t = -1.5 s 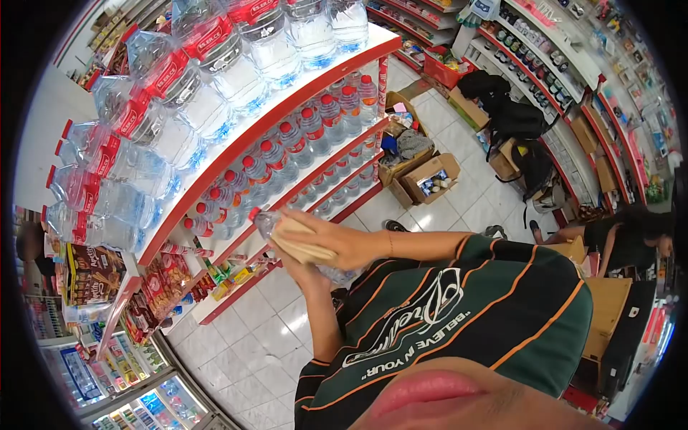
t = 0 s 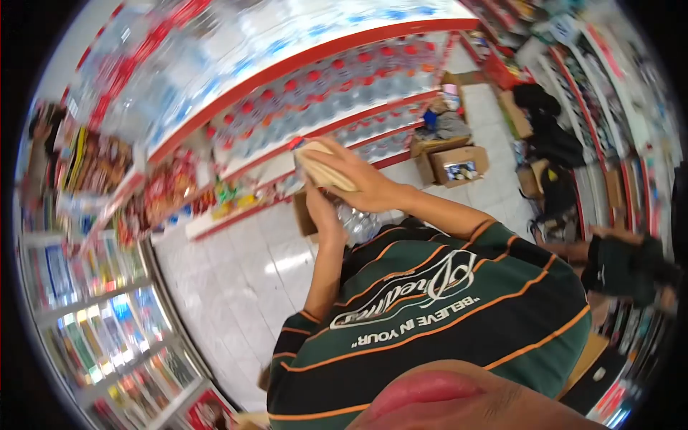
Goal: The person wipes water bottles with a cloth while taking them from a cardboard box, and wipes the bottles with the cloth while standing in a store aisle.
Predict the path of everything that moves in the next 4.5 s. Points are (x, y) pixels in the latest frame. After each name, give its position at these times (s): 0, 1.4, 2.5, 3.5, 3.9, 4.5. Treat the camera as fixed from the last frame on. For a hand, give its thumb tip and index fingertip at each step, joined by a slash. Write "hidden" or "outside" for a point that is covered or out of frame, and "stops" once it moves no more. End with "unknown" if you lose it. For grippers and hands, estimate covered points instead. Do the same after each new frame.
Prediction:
clear water bottle with red cap: (331, 191) (311, 222) (339, 194) (309, 199) (306, 208) (329, 210)
folded beige cloth: (325, 167) (287, 208) (344, 187) (308, 191) (293, 189) (321, 196)
left hand: (304, 176)/(319, 165) (272, 222)/(286, 198) (310, 186)/(323, 169) (277, 190)/(292, 172) (264, 202)/(284, 179) (292, 212)/(300, 184)
right hand: (328, 186)/(307, 154) (299, 229)/(268, 209) (353, 205)/(330, 183) (317, 210)/(289, 188) (298, 204)/(269, 180) (334, 218)/(298, 197)

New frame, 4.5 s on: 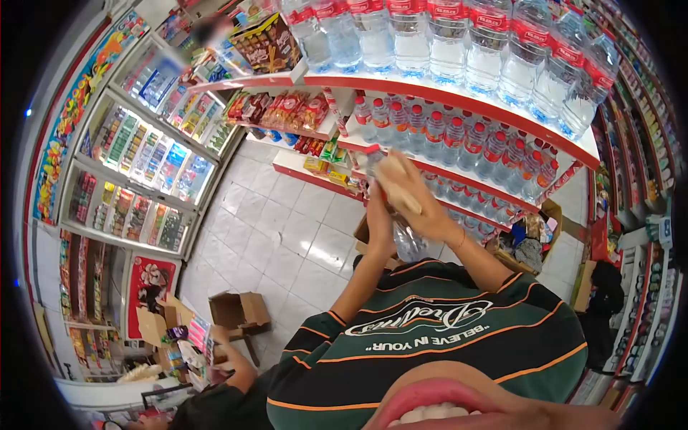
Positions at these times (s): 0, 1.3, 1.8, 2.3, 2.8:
clear water bottle with red cap: (393, 205) (368, 179) (385, 180) (414, 190) (393, 191)
folded beige cloth: (398, 184) (368, 159) (392, 161) (424, 152) (393, 159)
left hand: (370, 182)/(391, 174) (350, 153)/(373, 151) (372, 155)/(391, 158) (405, 159)/(423, 161) (378, 163)/(399, 167)
right hand: (393, 205)/(384, 171) (361, 179)/(355, 148) (382, 174)/(383, 146) (414, 167)/(418, 135) (387, 176)/(385, 143)

